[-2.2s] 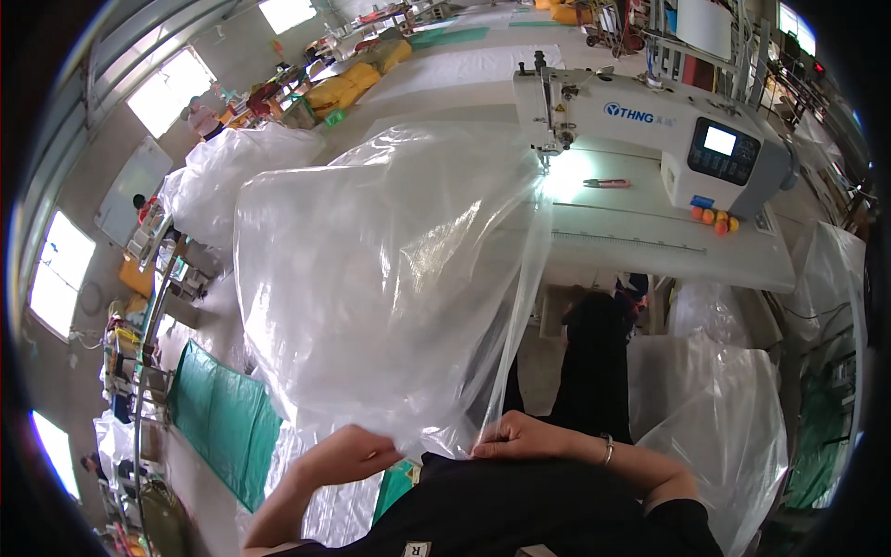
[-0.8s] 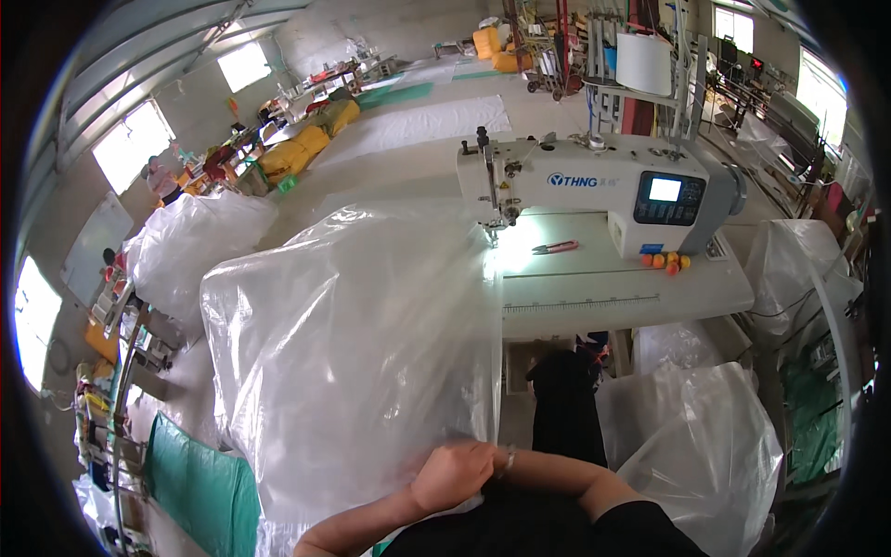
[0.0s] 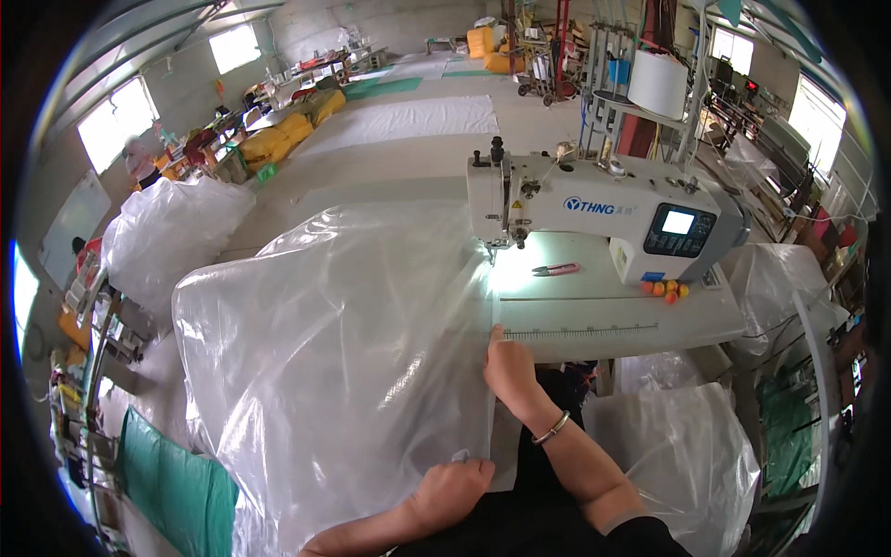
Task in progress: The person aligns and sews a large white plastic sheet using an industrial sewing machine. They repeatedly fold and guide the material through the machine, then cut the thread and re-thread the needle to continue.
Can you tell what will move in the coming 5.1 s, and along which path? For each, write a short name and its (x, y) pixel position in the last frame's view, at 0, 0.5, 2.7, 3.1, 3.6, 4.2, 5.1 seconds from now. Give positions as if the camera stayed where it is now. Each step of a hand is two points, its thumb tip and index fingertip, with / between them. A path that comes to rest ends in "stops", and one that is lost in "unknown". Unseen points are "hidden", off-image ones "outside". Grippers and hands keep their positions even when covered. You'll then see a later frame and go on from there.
large translucent white plastic sheet: (337, 362) (343, 346) (353, 359) (343, 351) (338, 335) (343, 342) (332, 334)
left hand: (474, 479)/(475, 476) (478, 456)/(482, 434) (487, 460)/(493, 451) (484, 464)/(489, 455) (471, 404)/(474, 399) (504, 366)/(508, 360) (488, 307)/(492, 286)
right hand: (493, 354)/(500, 332) (494, 304)/(496, 307) (415, 440)/(412, 431) (493, 350)/(498, 326) (491, 315)/(497, 308) (506, 350)/(506, 339) (496, 363)/(499, 349)

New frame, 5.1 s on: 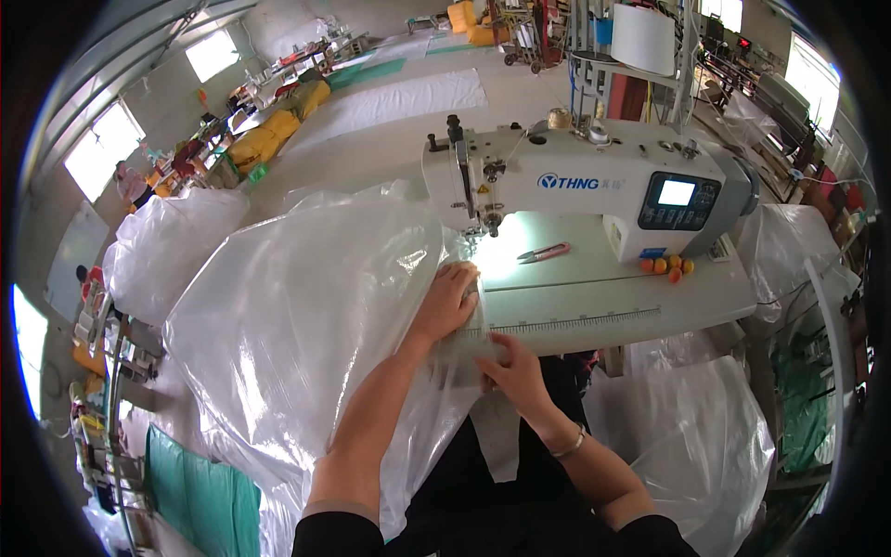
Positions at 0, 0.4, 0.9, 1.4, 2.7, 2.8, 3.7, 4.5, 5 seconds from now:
large translucent white plastic sheet: (313, 341) (320, 344) (319, 344) (315, 334) (309, 326) (309, 326) (308, 334) (307, 355) (299, 366)
pink thread snips: (544, 253) (544, 253) (544, 253) (544, 253) (544, 253) (544, 253) (540, 258) (500, 278) (473, 242)
left hand: (475, 298)/(477, 275) (504, 377)/(497, 331) (493, 356)/(496, 332) (474, 310)/(476, 299) (486, 290)/(481, 273) (485, 292)/(480, 275) (463, 279)/(463, 263) (437, 267)/(433, 259) (412, 303)/(409, 297)
right hand: (484, 359)/(488, 343) (511, 395)/(513, 375) (501, 334)/(505, 323) (481, 336)/(482, 320) (505, 223)/(502, 232) (504, 223)/(501, 232) (550, 261)/(550, 251) (511, 284)/(509, 272) (470, 262)/(475, 247)

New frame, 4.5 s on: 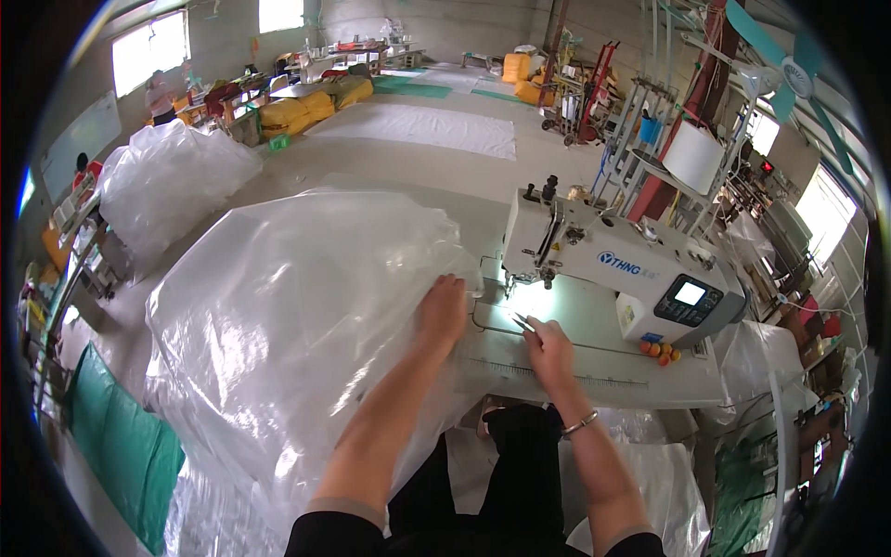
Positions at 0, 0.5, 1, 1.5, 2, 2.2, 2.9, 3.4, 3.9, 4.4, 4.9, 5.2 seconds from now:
large translucent white plastic sheet: (299, 341) (290, 349) (313, 364) (322, 392) (329, 377) (335, 363) (334, 354) (330, 348) (336, 360) (337, 352) stops
pink thread snips: (525, 324) (507, 286) (554, 318) (583, 322) stops
left hand: (463, 298)/(461, 290) (435, 324)/(434, 318) (440, 461)/(445, 454) (442, 389)/(452, 376) (477, 351)/(467, 312) (500, 336)/(486, 295) (503, 332)/(478, 273) (501, 328)/(481, 270) (519, 475)/(525, 429) (526, 473)/(529, 461) (495, 429)/(491, 425) (504, 430)/(501, 426)
right hand: (529, 333)/(530, 322) (495, 303)/(502, 291) (530, 323)/(538, 315) (477, 420)/(472, 431) (499, 423)/(493, 429) (517, 406)/(517, 401) (508, 405)/(517, 393) (496, 403)/(505, 391) (499, 415)/(505, 401) (753, 300)/(758, 301) (718, 328)/(719, 322) (560, 327)/(561, 312)

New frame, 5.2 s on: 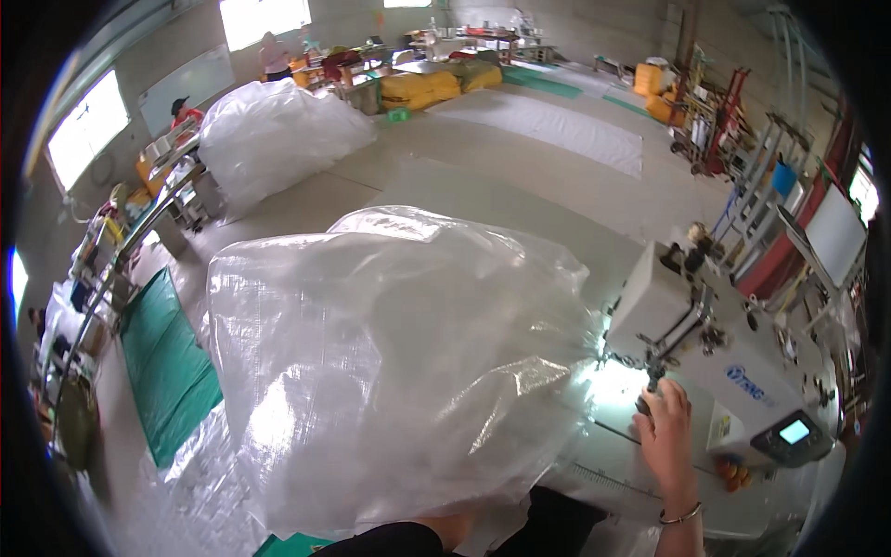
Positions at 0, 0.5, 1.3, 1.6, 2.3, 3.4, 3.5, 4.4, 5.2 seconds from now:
metal bobbin case: hidden hidden hidden hidden (558, 522) (634, 477) (633, 457) (633, 435) (635, 440)
left hand: (538, 498)/(537, 491) (532, 495)/(531, 487) (531, 492)/(532, 483) (532, 490)/(534, 481) (551, 532)/(558, 520) (627, 485)/(648, 469) (627, 467)/(645, 447) (631, 442)/(638, 428) (637, 446)/(644, 431)
right hand: (643, 415)/(651, 397) (664, 397)/(669, 384) (665, 398)/(671, 385) (663, 382)/(667, 374) (563, 527)/(573, 515) (644, 485)/(647, 468) (651, 477)/(660, 462) (772, 320)/(776, 314) (820, 310)/(817, 299)

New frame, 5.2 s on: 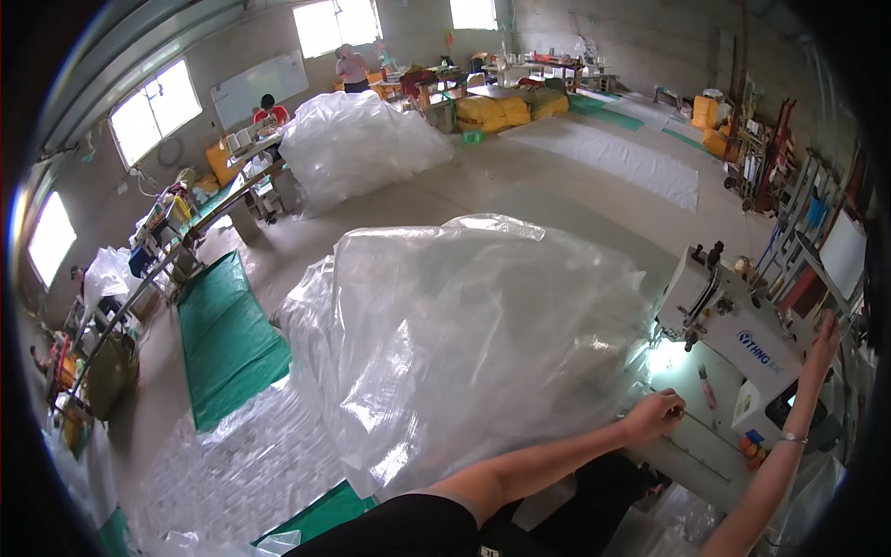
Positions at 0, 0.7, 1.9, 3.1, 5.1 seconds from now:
metal bobbin case: (674, 412) (675, 446) (670, 450) hidden hidden
bobbin wound with white thread: hidden (688, 450) (664, 447) hidden hidden
left hand: (675, 417)/(681, 405) (667, 453)/(679, 435) (661, 447)/(673, 435) outside (529, 447)/(530, 446)
right hand: (823, 314)/(823, 307) (696, 452)/(696, 450) (687, 464)/(695, 463) outside (712, 468)/(713, 473)

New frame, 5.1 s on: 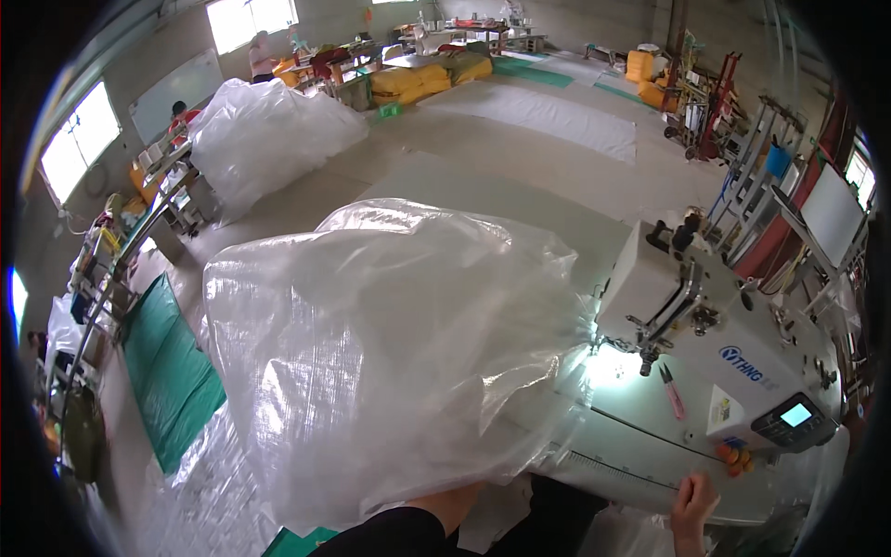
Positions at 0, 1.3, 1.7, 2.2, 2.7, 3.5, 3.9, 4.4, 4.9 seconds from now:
empty metal bobbin: (691, 437) (691, 437) (691, 437) (691, 444) (774, 315) hidden hidden hidden hidden
white thread strand: hidden hidden hidden (696, 452) (705, 434) (683, 441) (679, 452) (743, 441) (735, 432)
left hand: (473, 457)/(475, 454) (475, 451)/(477, 448) (493, 449)/(495, 447) (675, 457)/(687, 445) (773, 321)/(782, 307) (764, 321)/(769, 302) (766, 346)/(779, 309) (728, 429)/(733, 449) (724, 413)/(725, 425)
right hand: (688, 480)/(689, 485) (687, 484)/(689, 485) (682, 480)/(686, 481) (682, 467)/(686, 471) (679, 464)/(683, 466) (675, 463)/(679, 467) (677, 463)/(682, 463) (753, 451)/(744, 445) (747, 444)/(739, 437)

